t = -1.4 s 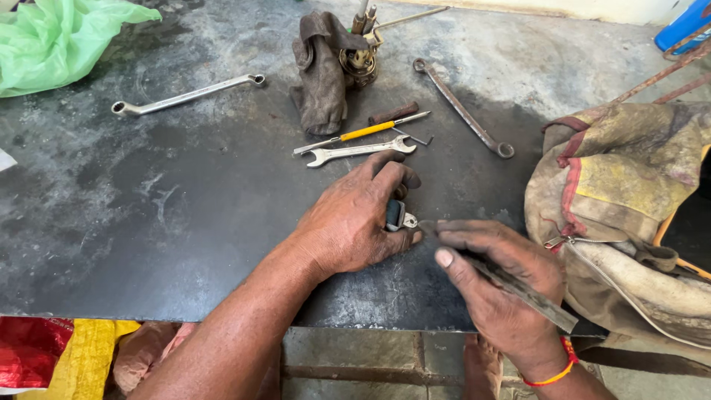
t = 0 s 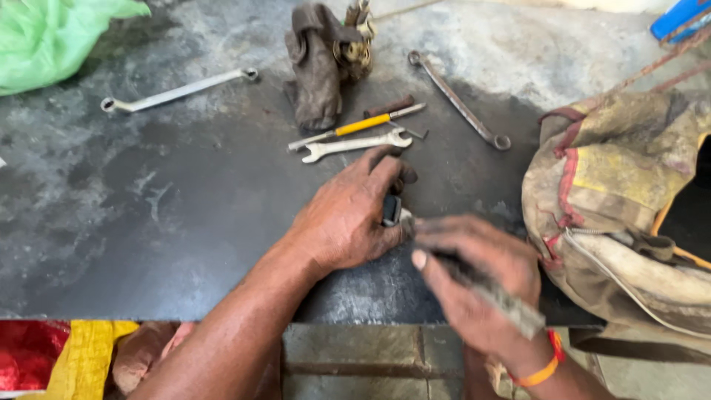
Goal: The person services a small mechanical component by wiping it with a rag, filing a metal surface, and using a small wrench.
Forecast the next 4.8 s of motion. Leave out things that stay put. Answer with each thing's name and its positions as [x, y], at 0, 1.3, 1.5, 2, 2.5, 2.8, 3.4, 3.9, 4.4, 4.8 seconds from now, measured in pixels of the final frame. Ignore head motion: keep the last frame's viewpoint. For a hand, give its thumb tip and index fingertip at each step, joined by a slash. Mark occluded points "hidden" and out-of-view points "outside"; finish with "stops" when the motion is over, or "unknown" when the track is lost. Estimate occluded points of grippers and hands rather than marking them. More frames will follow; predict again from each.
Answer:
flat metal file: [484, 286] [495, 271] [497, 275] [476, 282] [490, 211] [497, 177] [486, 174] [481, 178] [482, 168] [474, 168]
left hand: [402, 231]/[403, 172] [406, 224]/[401, 170] [404, 225]/[399, 171] [399, 228]/[401, 165] [414, 232]/[400, 173] [417, 229]/[402, 174] [419, 229]/[404, 176] [408, 229]/[405, 170] [410, 231]/[404, 171] [404, 234]/[405, 169]
right hand: [420, 249]/[424, 235] [426, 244]/[432, 233] [422, 244]/[426, 234] [417, 242]/[422, 228] [453, 199]/[460, 184] [454, 187]/[457, 191] [442, 200]/[450, 191] [432, 193]/[441, 189] [435, 183]/[447, 173] [427, 187]/[437, 174]

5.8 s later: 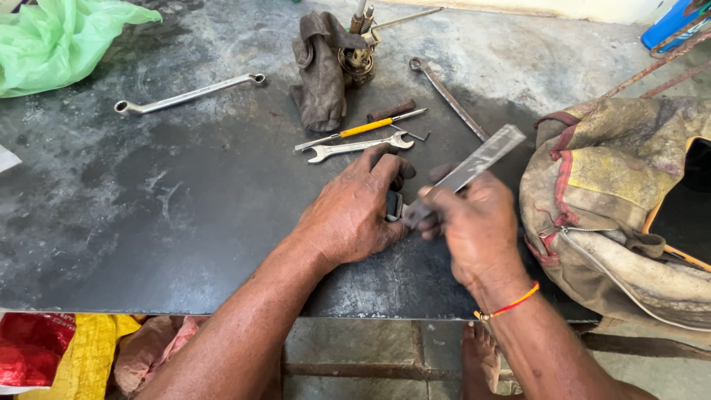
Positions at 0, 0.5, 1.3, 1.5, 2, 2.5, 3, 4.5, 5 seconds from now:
small blue and brass solenoid valve: [394, 203] [385, 199] [381, 201] [377, 189] [395, 177] [386, 186] [381, 212] [383, 183] [387, 185]
flat metal file: [464, 174] [492, 180] [516, 199] [512, 197] [511, 194] [502, 193] [510, 188] [470, 152] [465, 157]
left hand: [407, 228]/[405, 169] [401, 244]/[407, 162] [404, 246]/[404, 165] [405, 211]/[386, 158] [334, 114]/[406, 147] [369, 154]/[387, 174] [416, 182]/[390, 189] [382, 212]/[385, 159] [378, 205]/[392, 160]
right hand: [431, 188]/[439, 176] [437, 198]/[441, 187] [451, 213]/[454, 204] [455, 205]/[460, 196] [455, 205]/[458, 197] [452, 208]/[455, 200] [459, 204]/[463, 195] [430, 176]/[435, 168] [419, 181]/[421, 178]

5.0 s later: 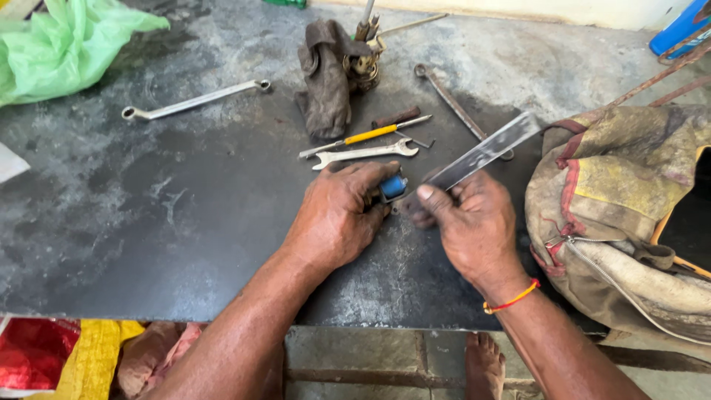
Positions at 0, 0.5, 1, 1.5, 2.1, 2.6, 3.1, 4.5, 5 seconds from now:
flat metal file: [469, 162] [472, 161] [476, 164] [481, 159] [467, 157] [471, 186] [468, 239] [485, 263] [469, 264]
right hand: [422, 186]/[425, 183] [426, 189]/[429, 187] [427, 184]/[431, 182] [432, 180]/[433, 178] [422, 180]/[426, 182] [423, 198]/[429, 185] [416, 223]/[415, 219] [422, 231]/[413, 216] [423, 234]/[417, 220]

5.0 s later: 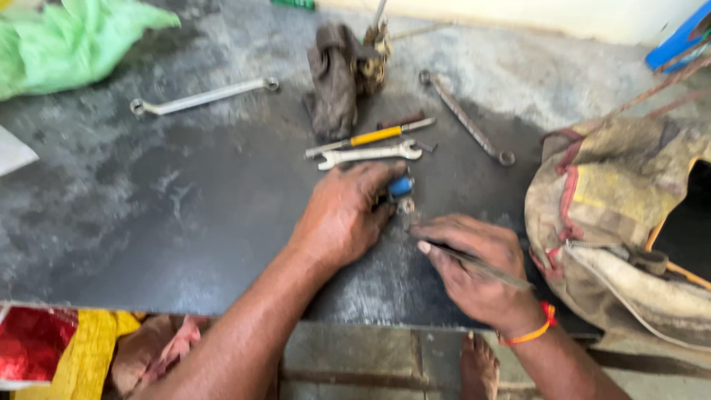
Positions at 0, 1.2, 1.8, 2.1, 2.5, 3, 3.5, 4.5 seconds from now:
flat metal file: [475, 262] [463, 242] [488, 207] [465, 217] [495, 197] [482, 201] [477, 205] [487, 215]
right hand: [431, 233]/[426, 219] [430, 219]/[428, 208] [429, 207]/[427, 195] [423, 218]/[422, 206] [432, 207]/[429, 198] [424, 210]/[423, 200] [425, 216]/[424, 208] [441, 215]/[440, 209]

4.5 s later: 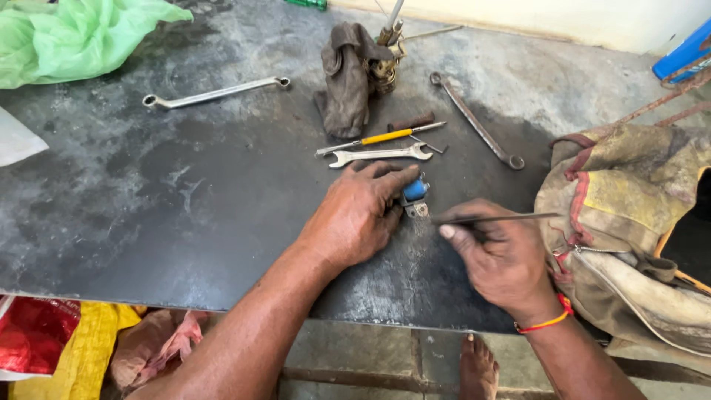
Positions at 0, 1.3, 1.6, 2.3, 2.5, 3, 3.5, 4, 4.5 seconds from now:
flat metal file: [494, 218] [496, 164] [497, 161] [493, 165] [486, 168] [496, 256] [482, 270] [484, 236] [477, 211]
right hand: [448, 217]/[448, 211] [446, 190]/[449, 182] [443, 192]/[446, 186] [441, 193]/[448, 185] [437, 191]/[444, 186] [438, 230]/[444, 222] [436, 232]/[437, 223] [429, 223]/[431, 215] [434, 216]/[435, 208]

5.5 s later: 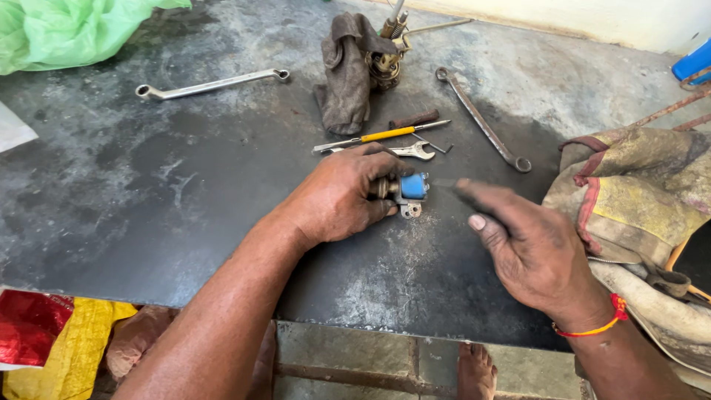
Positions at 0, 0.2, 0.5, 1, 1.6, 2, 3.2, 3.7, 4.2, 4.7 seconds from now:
flat metal file: [472, 198] [445, 206] [422, 201] [431, 202] [431, 202] [427, 206] [431, 204] [455, 210] [497, 197] [503, 172]
left hand: [386, 211]/[402, 172] [389, 207]/[410, 169] [388, 203]/[410, 168] [390, 203]/[406, 166] [384, 202]/[410, 164] [391, 204]/[409, 165] [387, 204]/[410, 164] [392, 204]/[414, 167] [392, 208]/[413, 165] [401, 212]/[427, 169]
right hand: [472, 221]/[471, 186] [460, 222]/[446, 194] [449, 219]/[431, 195] [449, 212]/[435, 194] [456, 217]/[443, 199] [446, 221]/[431, 201] [455, 224]/[438, 207] [453, 220]/[441, 204] [491, 203]/[508, 181] [455, 201]/[464, 187]

